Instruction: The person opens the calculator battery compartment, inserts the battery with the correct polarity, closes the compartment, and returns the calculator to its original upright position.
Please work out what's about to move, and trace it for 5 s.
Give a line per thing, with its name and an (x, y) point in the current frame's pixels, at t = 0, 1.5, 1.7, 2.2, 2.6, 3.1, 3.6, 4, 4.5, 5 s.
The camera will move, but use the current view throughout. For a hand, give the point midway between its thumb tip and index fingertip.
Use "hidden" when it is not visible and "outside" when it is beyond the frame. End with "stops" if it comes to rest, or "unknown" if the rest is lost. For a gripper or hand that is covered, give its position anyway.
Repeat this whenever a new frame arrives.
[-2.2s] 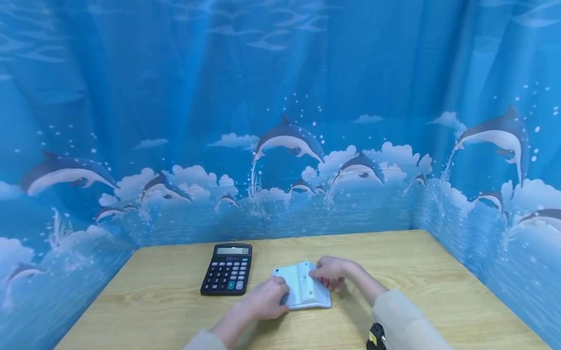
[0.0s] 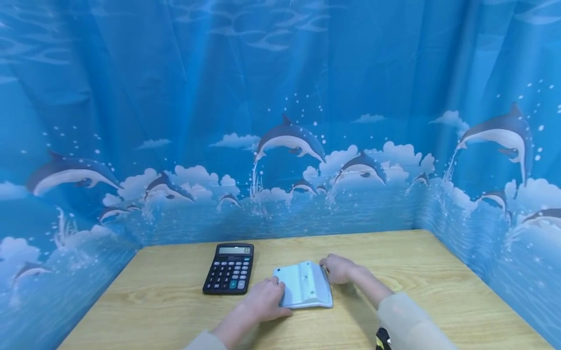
light blue calculator: (303, 286) (299, 284) (298, 281) (296, 276) (289, 267) (268, 267) (244, 287) (221, 316) (209, 331) hidden
left hand: (286, 305) (274, 294) (272, 288) (271, 281) (263, 277) (244, 276) (218, 293) (196, 325) (185, 339) unknown
right hand: (326, 272) (327, 281) (327, 283) (323, 280) (314, 268) (297, 258) (272, 267) (250, 289) (239, 300) unknown

